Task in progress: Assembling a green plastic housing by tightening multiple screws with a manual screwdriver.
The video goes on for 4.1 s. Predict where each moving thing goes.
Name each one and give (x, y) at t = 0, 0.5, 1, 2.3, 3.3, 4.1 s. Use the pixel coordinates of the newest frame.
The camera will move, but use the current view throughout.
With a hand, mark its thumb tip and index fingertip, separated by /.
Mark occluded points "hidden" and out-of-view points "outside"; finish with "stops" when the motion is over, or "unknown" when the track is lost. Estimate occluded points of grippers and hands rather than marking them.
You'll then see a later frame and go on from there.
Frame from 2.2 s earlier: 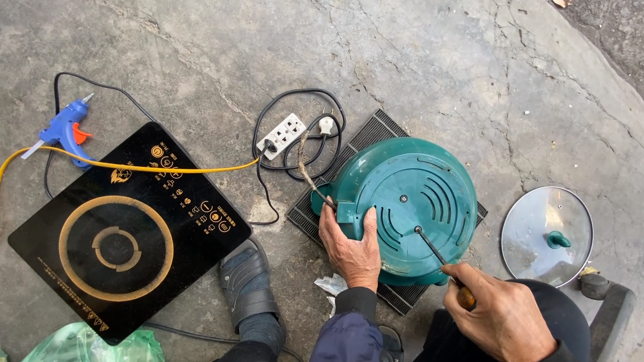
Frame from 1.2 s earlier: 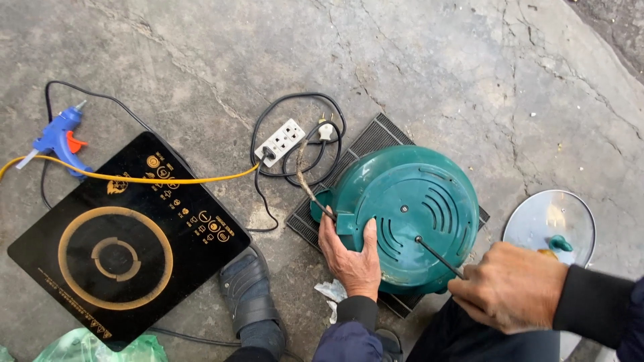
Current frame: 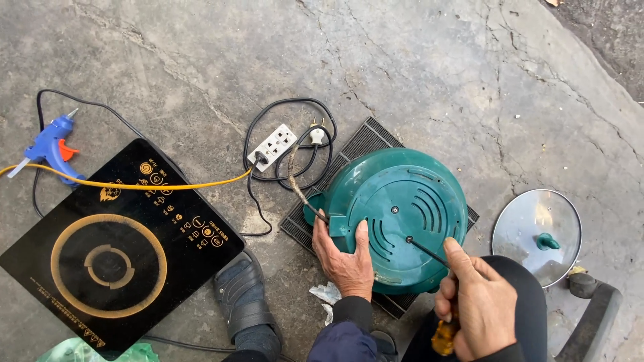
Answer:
amber-handled screwdriver: (453, 274) (459, 277) (442, 263) (469, 282) (491, 280) (459, 273)
right hand: (439, 258)/(451, 296) (442, 283)/(458, 295) (441, 289)/(451, 276) (463, 283)/(456, 280) (495, 261)/(486, 267) (449, 251)/(442, 262)

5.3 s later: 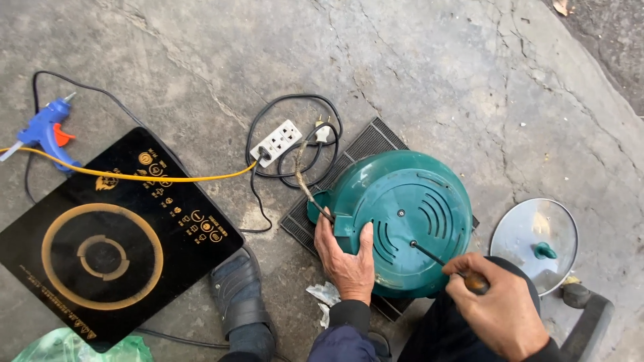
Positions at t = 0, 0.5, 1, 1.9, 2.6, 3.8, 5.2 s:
green plastic cooker housing: (401, 222) (399, 225) (398, 224) (399, 225) (415, 225) (404, 237) (408, 233)
amber-handled screwdriver: (462, 275) (454, 281) (459, 266) (451, 259) (501, 273) (470, 274) (441, 253)
left hand: (373, 230)/(328, 214) (371, 229)/(327, 212) (369, 226)/(325, 210) (366, 224)/(321, 210) (371, 228)/(328, 205) (377, 242)/(326, 206) (376, 247)/(327, 204)
right hand: (460, 289)/(452, 281) (467, 297)/(451, 289) (475, 281)/(445, 259) (433, 273)/(434, 244) (509, 249)/(544, 206) (502, 250)/(500, 252) (439, 273)/(436, 260)

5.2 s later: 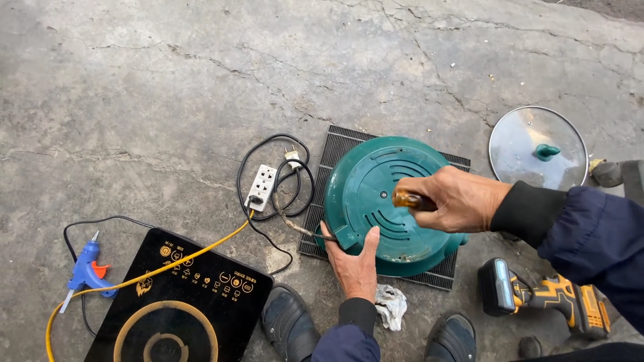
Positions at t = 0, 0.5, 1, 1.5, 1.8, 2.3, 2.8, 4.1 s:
amber-handled screwdriver: (416, 201) (422, 197) (421, 230) (421, 226) (423, 210) (430, 207) (443, 219) (454, 207)
left hand: (378, 233)/(324, 225) (379, 229)/(324, 221) (371, 241)/(327, 239) (430, 223)/(415, 196) (428, 210)/(412, 220) (418, 212)/(413, 212) (420, 221)/(425, 211) (375, 179)/(343, 159)
right hand: (425, 218)/(416, 209) (413, 202)/(426, 200) (428, 231)/(427, 217) (409, 242)/(406, 212) (452, 194)/(448, 172) (448, 178)/(451, 189) (433, 194)/(444, 206) (446, 211)/(451, 210)

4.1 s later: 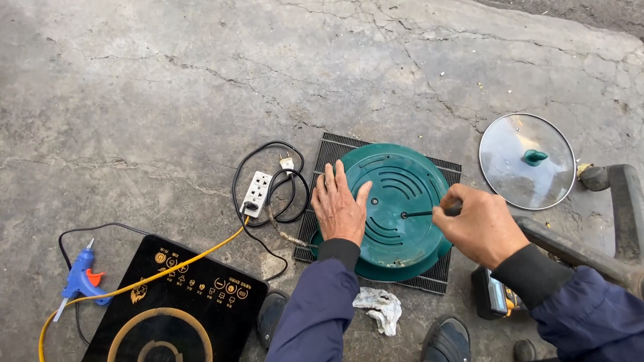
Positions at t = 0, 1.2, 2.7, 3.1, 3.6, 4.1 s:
green plastic cooker housing: (386, 211) (395, 193) (391, 184) (390, 185) (389, 186) (394, 185)
amber-handled screwdriver: (446, 210) (432, 218) (450, 221) (455, 221) (448, 228) (451, 218)
right hand: (438, 214)/(443, 214) (446, 226)/(436, 216) (465, 234)/(456, 221) (466, 231)/(457, 221) (439, 230)/(441, 226) (460, 227)/(450, 217)

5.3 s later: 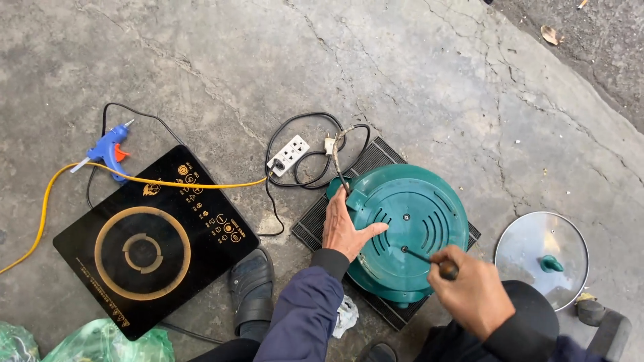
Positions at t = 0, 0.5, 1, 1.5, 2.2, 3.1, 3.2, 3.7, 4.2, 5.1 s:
green plastic cooker housing: (406, 231) (408, 231) (403, 231) (407, 236) (394, 238) (391, 236) (392, 236) (390, 234) stops
amber-handled screwdriver: (439, 265) (440, 268) (431, 268) (422, 274) (409, 281) (416, 271) (416, 271) (415, 268) (424, 262) (415, 260)
left hand: (384, 227)/(344, 188) (385, 225)/(347, 185) (388, 221)/(361, 174) (387, 227)/(341, 199) (369, 246)/(327, 225) (369, 242)/(326, 222) (369, 241)/(326, 221) (367, 239)/(325, 222) (371, 239)/(331, 215) (371, 234)/(334, 204)
right hand: (435, 274)/(436, 263) (452, 276)/(450, 272) (430, 276)/(426, 266) (415, 279)/(421, 269) (418, 288)/(415, 282) (422, 275)/(416, 271) (422, 275)/(416, 270) (411, 266)/(414, 267) (419, 267)/(408, 249) (426, 266)/(419, 264)

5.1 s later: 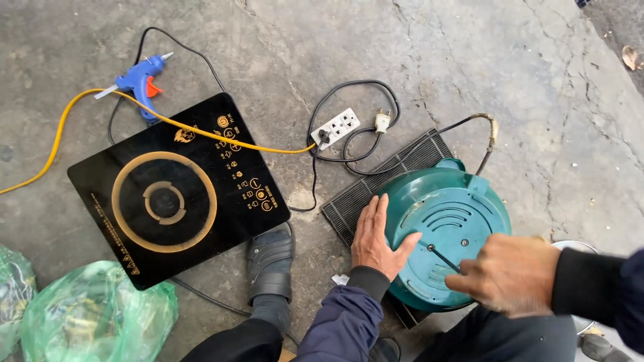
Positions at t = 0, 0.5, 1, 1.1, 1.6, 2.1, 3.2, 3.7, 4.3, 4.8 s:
green plastic cooker housing: (443, 237) (445, 241) (443, 235) (445, 237) (443, 234) (448, 237) (455, 229) (451, 247) (459, 254) (461, 256)
amber-handled screwdriver: (467, 276) (468, 286) (468, 277) (465, 278) (466, 268) (483, 280) outside (560, 347) (511, 337) (511, 336)
left hand: (418, 237)/(384, 197) (415, 235)/(381, 198) (413, 233)/(379, 197) (413, 232)/(379, 196) (415, 231)/(383, 192) (415, 232)/(381, 194) (457, 200)/(471, 143) (436, 210)/(425, 166) (419, 252)/(445, 189) (410, 262)/(444, 192)
right hand: (478, 285)/(471, 281) (464, 296)/(454, 285) (458, 265)/(459, 273) (450, 264)/(451, 270) (470, 278)/(455, 269) (482, 303)/(471, 278) outside/(584, 356) (551, 345)/(568, 336) (507, 338)/(516, 331) (506, 337)/(515, 333)

